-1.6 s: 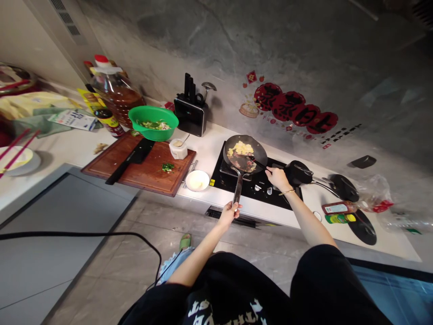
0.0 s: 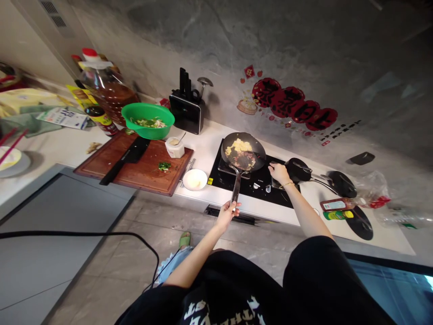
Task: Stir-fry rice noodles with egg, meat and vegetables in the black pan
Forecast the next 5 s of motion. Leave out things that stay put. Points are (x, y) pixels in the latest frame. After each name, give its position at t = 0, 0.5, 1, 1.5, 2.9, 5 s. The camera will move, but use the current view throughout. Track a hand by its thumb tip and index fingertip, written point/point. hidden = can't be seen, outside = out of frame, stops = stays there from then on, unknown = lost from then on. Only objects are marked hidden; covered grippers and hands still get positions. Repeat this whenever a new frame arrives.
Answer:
black spatula: (260, 161) (258, 162) (261, 160) (254, 161) (265, 168) hidden
dark sauce bottle with yellow label: (101, 118) (101, 118) (101, 118) (101, 118) (101, 118) (89, 115)
left hand: (237, 202)/(238, 204) (238, 201)/(238, 203) (238, 201)/(238, 202) (238, 201)/(238, 202) (238, 199)/(239, 199) (106, 123)/(87, 114)
right hand: (271, 167)/(270, 164) (268, 169)/(266, 165) (267, 168)/(267, 164) (262, 168)/(260, 164) (277, 171)/(274, 169) (68, 92)/(82, 91)

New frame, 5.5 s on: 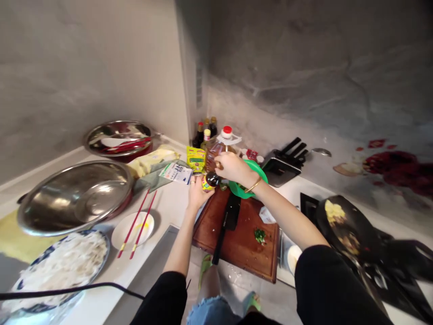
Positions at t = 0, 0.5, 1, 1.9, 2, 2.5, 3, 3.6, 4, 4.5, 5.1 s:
black spatula: (379, 271) (396, 269) outside outside outside outside outside outside outside outside outside
dark sauce bottle with yellow label: (210, 181) (339, 253) outside (415, 284) (412, 282) (403, 277) (403, 276) (403, 275) (402, 275) (411, 279) outside
left hand: (212, 189)/(204, 176) (292, 237)/(283, 216) (373, 295)/(363, 272) (355, 261)/(352, 245) (354, 260)/(351, 244) (349, 256)/(347, 241) (348, 256)/(347, 240) (348, 254)/(347, 240) (347, 254)/(347, 240) (354, 259)/(351, 242) (374, 274)/(367, 256)
right hand: (212, 169)/(215, 167) (406, 283)/(418, 280) outside outside outside outside outside outside outside outside outside

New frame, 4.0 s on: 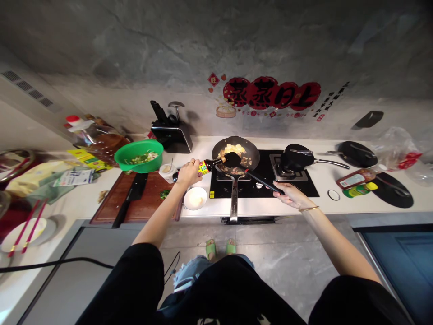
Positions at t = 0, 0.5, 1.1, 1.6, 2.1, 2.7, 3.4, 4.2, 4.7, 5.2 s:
black spatula: (256, 178) (257, 173) (253, 173) (237, 168) (247, 163) (251, 163) (243, 165) (245, 160) (237, 160) (248, 157)
dark sauce bottle with yellow label: (200, 168) (202, 167) (204, 170) (200, 172) (198, 176) (196, 177) (192, 178) stops
left hand: (200, 175)/(198, 165) (203, 176)/(199, 165) (208, 179)/(200, 169) (206, 181)/(196, 172) (204, 184)/(194, 176) (203, 185)/(192, 176) (200, 185)/(189, 175) stops
right hand: (274, 183)/(270, 187) (271, 176)/(271, 182) (265, 178)/(265, 175) (249, 174)/(248, 170) (260, 167)/(260, 165) (263, 164)/(266, 167) (253, 166)/(254, 167) (257, 165)/(257, 164) (248, 167)/(249, 165) (259, 161)/(261, 159)

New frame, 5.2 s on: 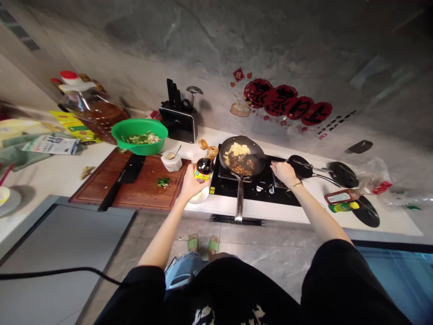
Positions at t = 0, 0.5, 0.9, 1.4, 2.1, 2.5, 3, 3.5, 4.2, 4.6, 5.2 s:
black spatula: (262, 161) (261, 159) (262, 173) (259, 158) (248, 163) (265, 173) (253, 167) (265, 168) (258, 177) hidden hidden
dark sauce bottle with yellow label: (202, 170) (204, 170) (204, 170) (203, 170) (202, 169) (201, 169) (200, 173) (202, 173) (190, 170) (156, 176) (92, 150)
left hand: (209, 179)/(200, 167) (211, 179)/(201, 167) (210, 178)/(201, 166) (211, 177)/(201, 165) (209, 178)/(199, 165) (207, 178)/(197, 167) (208, 182)/(197, 171) (211, 182)/(200, 170) (194, 182)/(180, 171) (142, 191)/(133, 176) (76, 151)/(67, 142)
right hand: (271, 166)/(271, 165) (272, 165)/(270, 164) (274, 174)/(272, 173) (271, 164)/(269, 163) (258, 168)/(257, 166) (279, 174)/(276, 174) (263, 173)/(262, 172) (277, 170)/(275, 171) (260, 183)/(262, 175) (115, 120)/(106, 149) (21, 126)/(21, 120)

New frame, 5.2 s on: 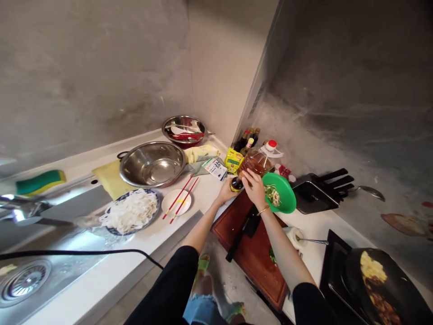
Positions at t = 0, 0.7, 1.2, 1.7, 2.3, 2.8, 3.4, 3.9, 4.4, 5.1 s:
yellow seasoning packet: (233, 161) (233, 161) (240, 151) (336, 236) outside (408, 289) (411, 297) (409, 290) (413, 296) (294, 229)
left hand: (240, 193)/(237, 181) (230, 162)/(227, 160) (234, 146)/(231, 148) (355, 265)/(341, 234) outside/(429, 295) (422, 319)/(408, 288) outside/(415, 295) (429, 322)/(415, 295) outside/(432, 312) (315, 251)/(302, 235)
right hand: (244, 179)/(242, 171) (240, 179)/(243, 167) (250, 173)/(259, 162) outside/(407, 312) outside outside outside outside outside outside

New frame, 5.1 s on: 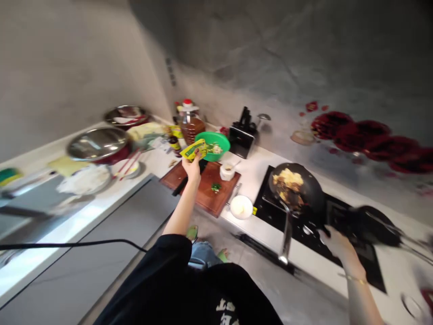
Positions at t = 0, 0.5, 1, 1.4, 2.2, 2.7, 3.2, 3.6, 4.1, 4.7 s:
black spatula: (313, 219) (286, 203) (253, 182) (253, 182) (306, 212) (312, 201) (322, 212) (327, 211) (342, 219) (316, 203)
yellow seasoning packet: (194, 150) (150, 141) (163, 134) (171, 130) stops
green colander of vegetables: (213, 146) (213, 146) (213, 146) (213, 146) (203, 148) (193, 150) (215, 172) (234, 180) (245, 195) (256, 181)
left hand: (197, 153)/(191, 148) (146, 143)/(146, 140) unknown
right hand: (322, 226)/(322, 222) (219, 174)/(222, 168) (167, 170)/(168, 170) (196, 152)/(198, 154) (312, 226)/(316, 221) (323, 215)/(321, 209) (338, 223)/(334, 215) (338, 218)/(329, 210) (362, 221)/(352, 219) (326, 210)/(318, 205)

